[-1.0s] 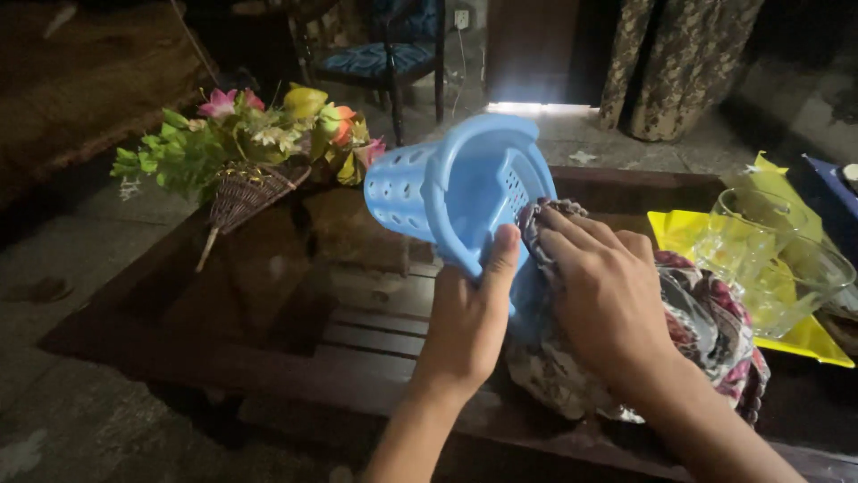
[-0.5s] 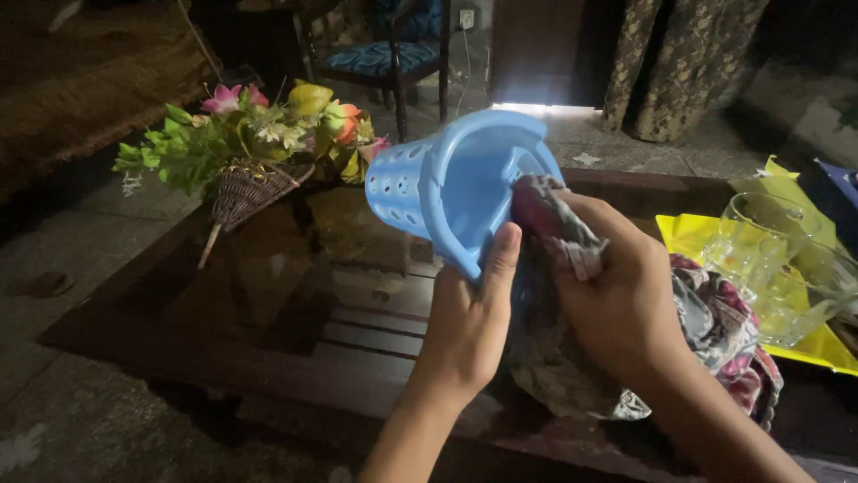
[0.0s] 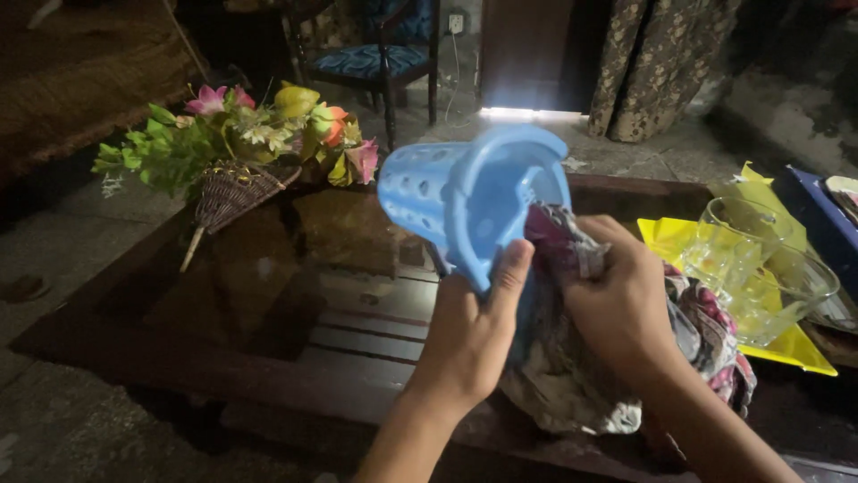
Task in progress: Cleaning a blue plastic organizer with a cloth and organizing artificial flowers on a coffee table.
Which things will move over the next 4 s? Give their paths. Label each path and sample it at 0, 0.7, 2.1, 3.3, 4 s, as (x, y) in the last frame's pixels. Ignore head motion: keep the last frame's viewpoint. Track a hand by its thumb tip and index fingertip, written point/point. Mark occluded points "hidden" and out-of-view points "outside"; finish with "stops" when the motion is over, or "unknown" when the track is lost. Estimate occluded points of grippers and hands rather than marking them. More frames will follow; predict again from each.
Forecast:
blue plastic organizer: (476, 201) (482, 200) (481, 195) (421, 192) (447, 157)
patterned cleaning cloth: (643, 335) (642, 337) (701, 327) (657, 372) (651, 360)
left hand: (521, 242)/(528, 273) (534, 246)/(525, 266) (574, 290)/(565, 277) (500, 261)/(484, 236) (493, 218)/(490, 220)
right hand: (560, 264)/(552, 222) (564, 258)/(579, 216) (550, 235)/(539, 170) (501, 283)/(508, 244) (501, 212)/(543, 189)

